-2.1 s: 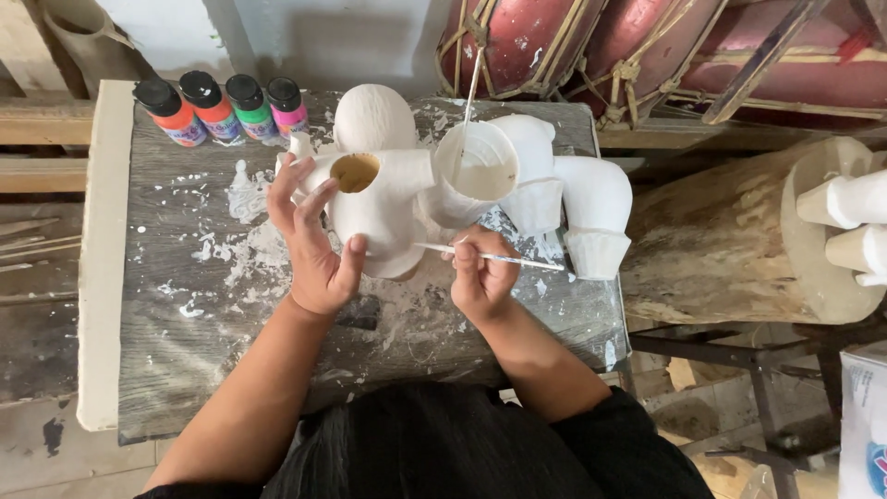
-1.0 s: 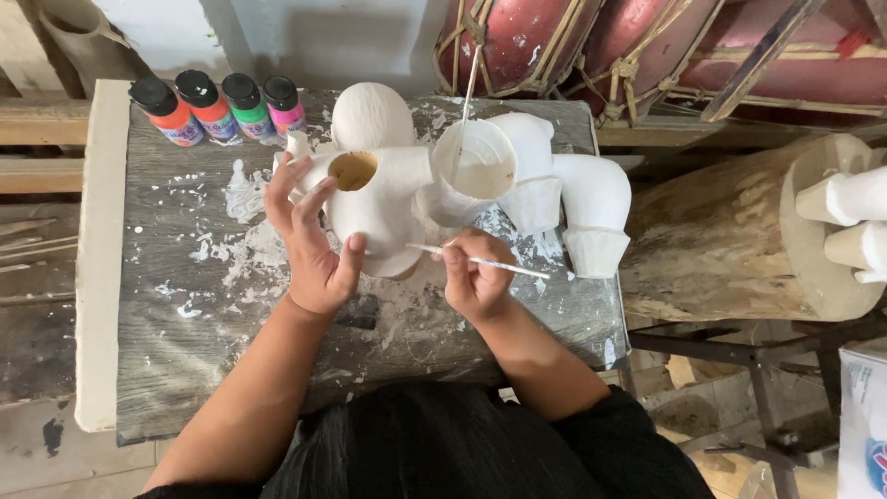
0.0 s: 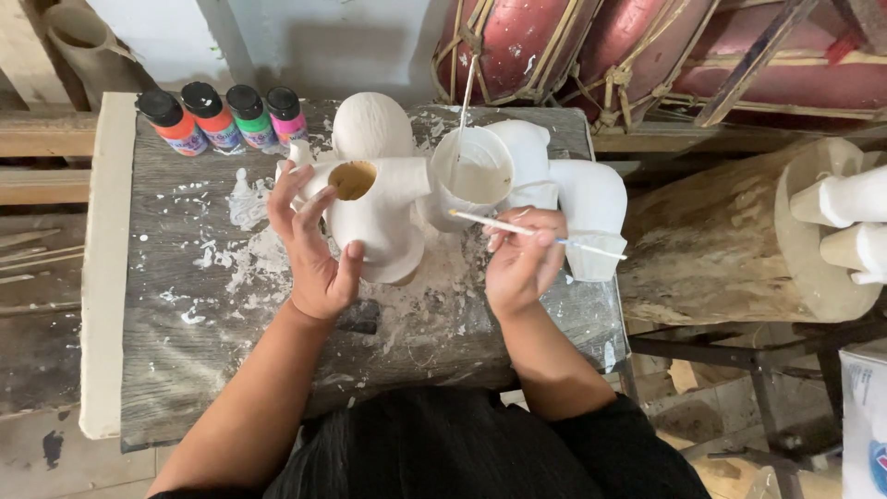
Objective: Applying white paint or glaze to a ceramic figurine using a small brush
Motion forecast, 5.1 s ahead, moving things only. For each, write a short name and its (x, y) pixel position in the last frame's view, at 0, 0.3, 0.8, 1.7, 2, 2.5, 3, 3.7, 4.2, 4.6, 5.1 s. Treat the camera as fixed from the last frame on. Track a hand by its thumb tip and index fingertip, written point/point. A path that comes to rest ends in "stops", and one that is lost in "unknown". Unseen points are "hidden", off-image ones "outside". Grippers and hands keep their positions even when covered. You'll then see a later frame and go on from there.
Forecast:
white hollow figurine torso: (371, 211) (380, 237) (396, 255) (393, 224) (387, 229) (396, 233) (379, 231) (364, 230) (355, 221) stops
thin white paintbrush: (536, 234) (557, 157) (495, 153) (488, 153) (516, 155) (521, 162) (533, 170) (567, 178) (494, 235) (468, 241) (454, 252)
left hand: (357, 247)/(337, 192) (348, 276)/(351, 219) (354, 227)/(348, 229) (339, 186)/(358, 162) (328, 189)/(334, 177) (362, 224)/(369, 193) (313, 226)/(358, 204) (281, 239)/(345, 198) (267, 219)/(330, 192) (265, 222)/(327, 196) (270, 228)/(334, 198)
right hand: (544, 232)/(515, 226) (539, 151)/(542, 159) (480, 170)/(483, 162) (471, 161)/(485, 164) (520, 145)/(515, 155) (503, 152)/(518, 184) (515, 155)/(528, 188) (570, 180)/(587, 175) (485, 236)/(502, 234) (455, 242)/(473, 244) (443, 255)/(456, 257)

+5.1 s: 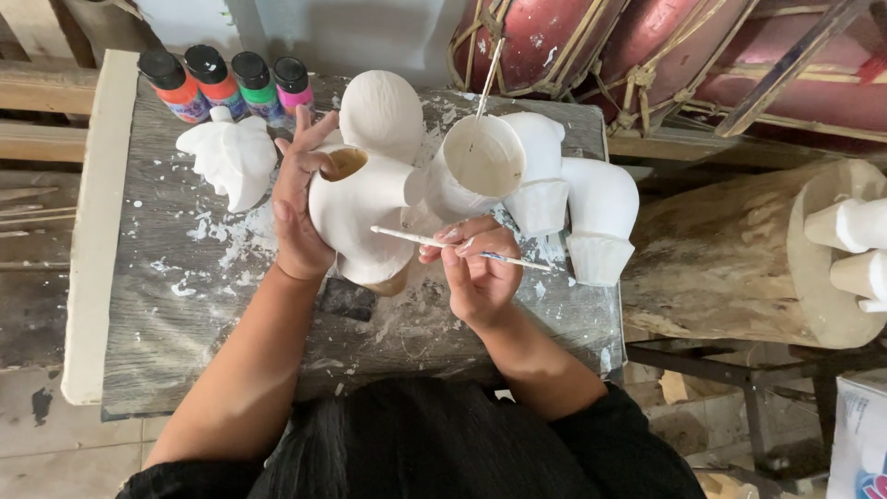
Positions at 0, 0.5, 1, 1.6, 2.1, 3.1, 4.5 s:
thin white paintbrush: (460, 248) (451, 259) (461, 261) (467, 277) (453, 279) (481, 279) (508, 248)
left hand: (271, 207)/(340, 181) (273, 205)/(337, 186) (278, 211)/(339, 189) (280, 208)/(339, 189) (287, 215)/(343, 189) (314, 209)/(351, 188) (321, 219)/(352, 194)
right hand: (448, 250)/(462, 254) (433, 259)/(446, 269) (443, 255)/(453, 269) (447, 271)/(458, 282) (434, 275)/(444, 286) (466, 275)/(472, 290) (501, 245)/(519, 249)

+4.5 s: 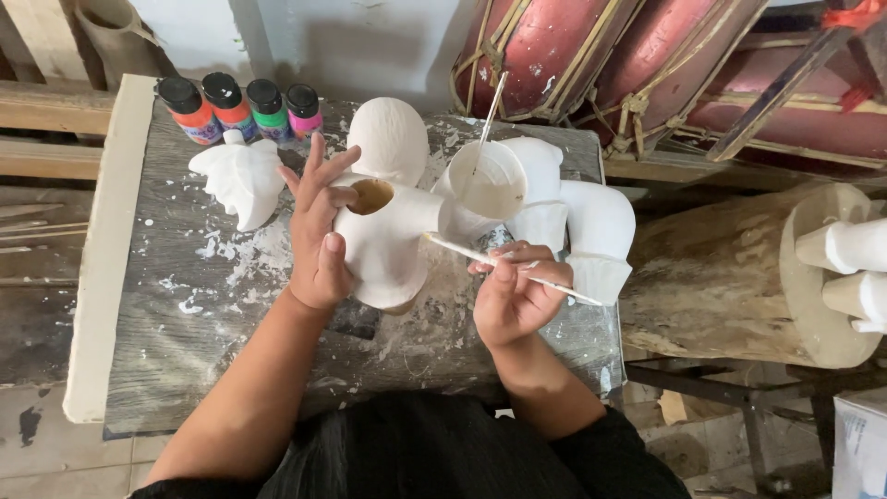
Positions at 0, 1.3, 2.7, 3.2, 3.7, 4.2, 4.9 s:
thin white paintbrush: (510, 269) (467, 294) (473, 285) (470, 280) (464, 284) (466, 282) (474, 286)
left hand: (332, 241)/(360, 216) (324, 234)/(355, 213) (306, 234)/(344, 211) stops
right hand: (503, 266)/(521, 270) (446, 289)/(464, 298) (456, 274)/(471, 285) (455, 273)/(469, 278) (445, 277)/(461, 285) (447, 271)/(461, 280) (456, 276)/(470, 285)

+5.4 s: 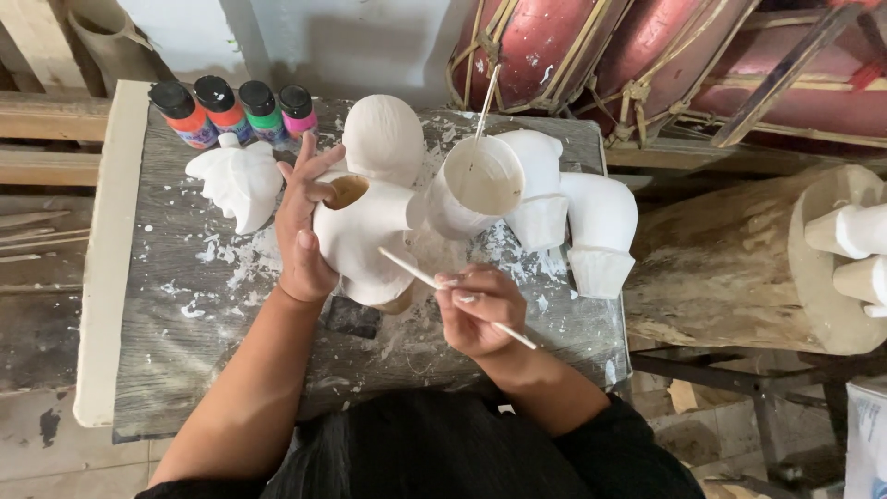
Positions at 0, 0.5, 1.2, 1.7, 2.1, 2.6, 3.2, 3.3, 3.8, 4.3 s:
thin white paintbrush: (457, 298) (448, 299) (463, 301) (440, 310) (441, 308) (452, 298) (470, 299) (441, 300) (447, 287) (469, 280)
right hand: (442, 294)/(452, 302) (427, 293)/(440, 301) (448, 301)/(461, 310) (423, 308)/(429, 315) (426, 302)/(435, 311) (435, 293)/(443, 302) (453, 295)/(468, 304) (423, 300)/(433, 304) (425, 282)/(438, 287) (446, 271)/(459, 280)

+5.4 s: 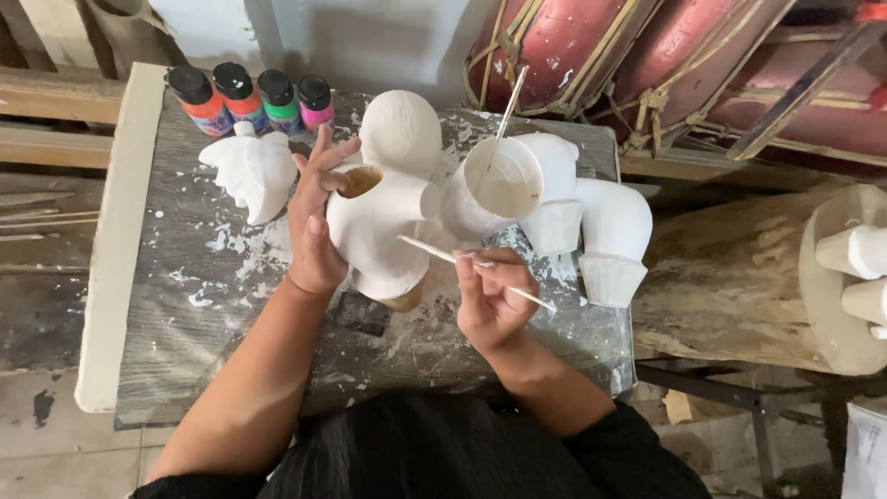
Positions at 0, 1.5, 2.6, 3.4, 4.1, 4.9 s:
thin white paintbrush: (477, 272) (481, 287) (471, 250) (442, 246) (444, 247) (500, 256)
right hand: (459, 258)/(470, 265) (465, 277)/(472, 284) (471, 240)/(499, 225) (452, 232)/(458, 238) (459, 229)/(456, 246) (530, 246)/(515, 248)

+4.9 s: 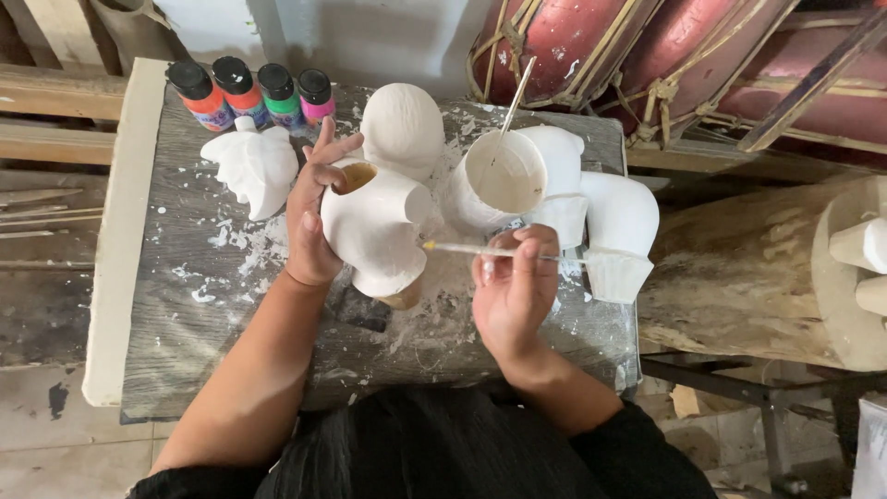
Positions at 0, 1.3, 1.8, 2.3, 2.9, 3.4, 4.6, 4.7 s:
thin white paintbrush: (502, 252) (484, 272) (490, 273) (480, 284) (479, 277) (490, 269) (478, 277) (489, 266)
right hand: (533, 242)/(518, 244) (458, 260)/(448, 260) (470, 260)/(457, 263) (463, 278)/(451, 280) (464, 266)/(449, 268) (475, 258)/(460, 258) (456, 269)/(447, 267) (474, 258)/(459, 258)

